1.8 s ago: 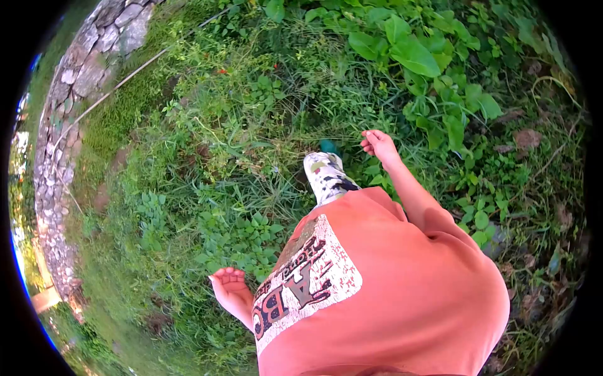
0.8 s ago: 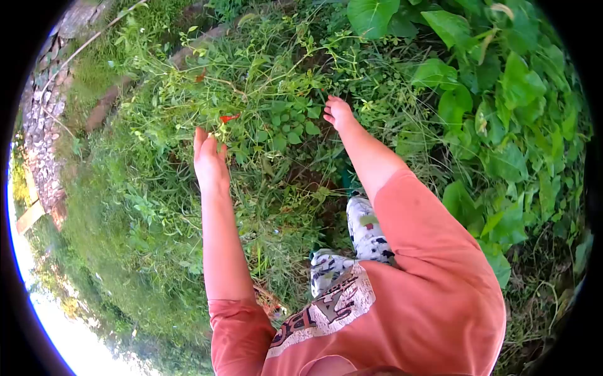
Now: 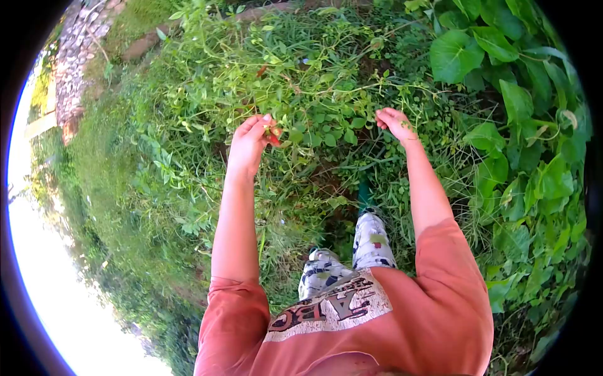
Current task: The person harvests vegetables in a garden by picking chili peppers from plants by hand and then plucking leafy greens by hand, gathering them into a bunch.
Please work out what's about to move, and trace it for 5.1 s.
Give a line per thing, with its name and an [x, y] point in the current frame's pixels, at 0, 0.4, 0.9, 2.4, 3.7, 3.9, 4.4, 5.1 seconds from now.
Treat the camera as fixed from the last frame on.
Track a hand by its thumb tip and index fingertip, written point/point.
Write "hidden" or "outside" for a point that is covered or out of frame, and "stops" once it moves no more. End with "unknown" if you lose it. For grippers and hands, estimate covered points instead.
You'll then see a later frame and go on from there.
handful of red chili peppers: [273, 137] [271, 156] [277, 181] hidden [255, 125] [256, 125] hidden hidden
left hand: [266, 116]/[272, 121] [269, 114]/[273, 116] [255, 151]/[264, 151] [241, 116]/[243, 115] [251, 124]/[252, 124] [251, 127]/[254, 124] [253, 124]/[257, 125] [255, 120]/[256, 121]
right hand: [378, 110]/[377, 120] [380, 111]/[386, 110] [249, 58]/[254, 50] [364, 189]/[359, 191] [370, 188]/[366, 188] [367, 188]/[363, 188] [367, 188]/[363, 187] [370, 192]/[364, 192]

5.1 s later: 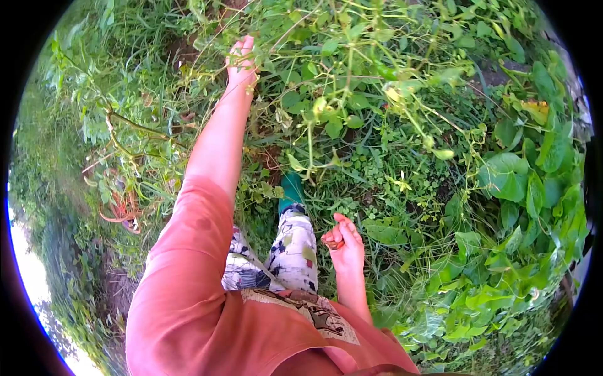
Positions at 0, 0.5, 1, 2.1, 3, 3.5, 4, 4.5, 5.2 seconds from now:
handful of red chili peppers: hidden [275, 120] [249, 356] [103, 326] [100, 323] [111, 273] hidden hidden hidden
orange-red chili pepper: [333, 243] [356, 253] [332, 343] [103, 324] hidden hidden hidden hidden hidden
bunch of leafy greens: hidden hidden hidden hidden hidden hidden [406, 342] [406, 342] [418, 302]
left hand: [254, 37]/[254, 40] [259, 102]/[265, 93] [224, 355]/[246, 343] [93, 321]/[88, 314] [87, 314]/[88, 316] [107, 276]/[105, 269] [117, 245]/[127, 242] [118, 289]/[121, 276] [199, 332]/[203, 321]
right hand: [345, 223]/[336, 217] [371, 241]/[366, 227] [343, 345]/[356, 324] [84, 320]/[79, 301] [86, 336]/[81, 325] [113, 330]/[108, 317] [173, 348]/[169, 339] [270, 345]/[274, 339] [409, 287]/[409, 283]

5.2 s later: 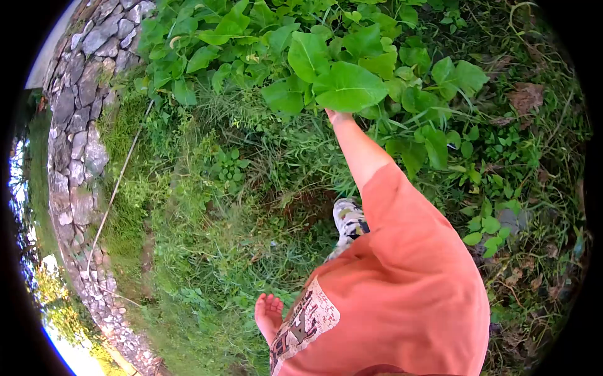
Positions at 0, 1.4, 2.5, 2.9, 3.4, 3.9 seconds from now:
bunch of leafy greens: [325, 83] [281, 123] [227, 177] [163, 191] [131, 139] [119, 113]
left hand: [259, 302]/[263, 296] [257, 238]/[264, 235] [185, 177]/[183, 173] [149, 189]/[146, 185] [162, 136]/[155, 123] [150, 112]/[146, 105]
right hand: [336, 90]/[333, 92] [336, 101]/[328, 99] [399, 85]/[397, 80] [337, 33]/[330, 31] [194, 47]/[192, 44] [166, 74]/[156, 71]

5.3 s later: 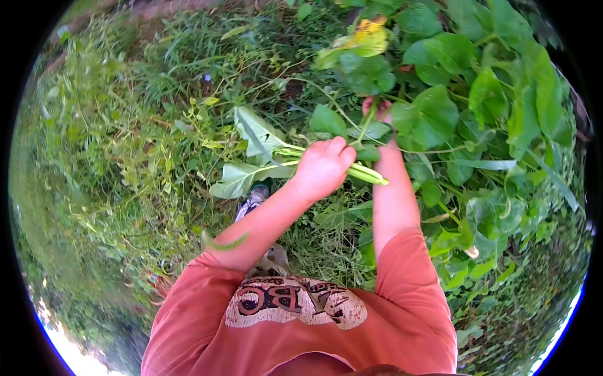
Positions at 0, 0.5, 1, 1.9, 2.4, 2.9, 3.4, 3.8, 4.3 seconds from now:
bunch of leafy greens: [292, 158] [287, 167] [288, 173] [302, 227] [345, 204] [362, 172] [366, 169] [356, 171] [353, 179]
leafy green stalk: [363, 130] [367, 142] [362, 153] [363, 189] hidden hidden hidden hidden hidden
left hand: [341, 163]/[349, 151] [339, 174]/[345, 162] [336, 185]/[341, 173] [328, 209]/[327, 138] [390, 203]/[383, 180] [398, 155]/[395, 139] [394, 151]/[389, 143] [384, 154]/[378, 148] [378, 165]/[372, 159]
right hand: [387, 100]/[383, 96] [390, 102]/[385, 98] [386, 111]/[381, 111] [361, 184]/[376, 145] [449, 170]/[462, 160] [390, 164]/[390, 160] [413, 109]/[412, 108] [412, 92]/[408, 92] [416, 91]/[412, 89]

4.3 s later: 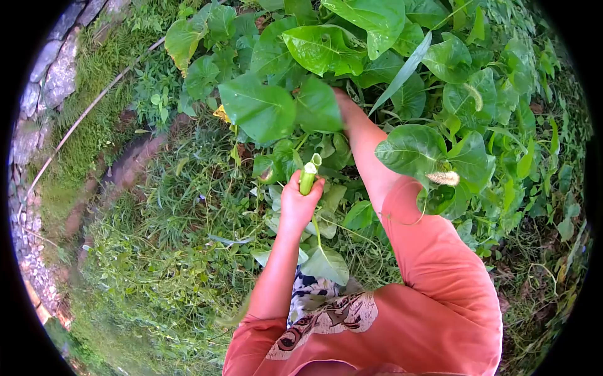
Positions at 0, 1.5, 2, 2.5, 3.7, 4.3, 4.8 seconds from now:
bunch of leafy greens: [311, 209] [259, 307] [255, 293] [260, 287] [258, 274] [269, 277] [336, 372]
leafy green stalk: hidden hidden hidden hidden [373, 57] [410, 47] [525, 309]
left hand: [321, 181]/[315, 181] [255, 322]/[246, 296] [240, 318]/[233, 292] [241, 311]/[234, 282] [236, 297]/[231, 271] [261, 298]/[248, 270] [381, 366]/[379, 350]
right hand: [323, 83]/[322, 84] [319, 98]/[320, 95] [322, 65]/[323, 62] [340, 71]/[340, 67] [368, 69]/[367, 57] [390, 54]/[393, 53] outside/[441, 371]

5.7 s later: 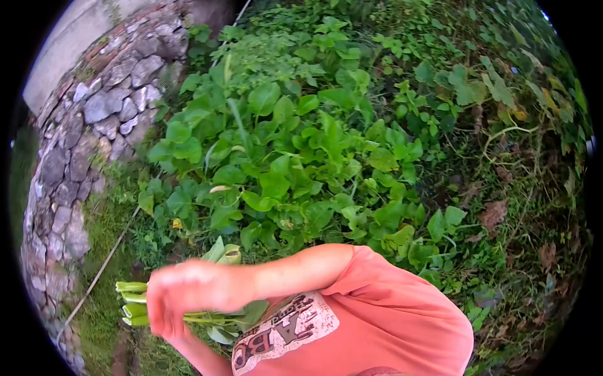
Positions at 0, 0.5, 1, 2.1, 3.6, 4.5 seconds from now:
bunch of leafy greens: [193, 303] [145, 272] [134, 247] [134, 236] [126, 226] [142, 240]
left hand: [148, 307]/[146, 287] [124, 277]/[124, 269] [122, 248]/[123, 249] [121, 235]/[124, 235] [103, 243]/[105, 226] [122, 250]/[127, 242]
right hand: [169, 310]/[166, 328] [104, 141]/[107, 145] [189, 171]/[191, 171] [222, 172]/[229, 172] [172, 152]/[176, 153] [227, 169]/[231, 167]

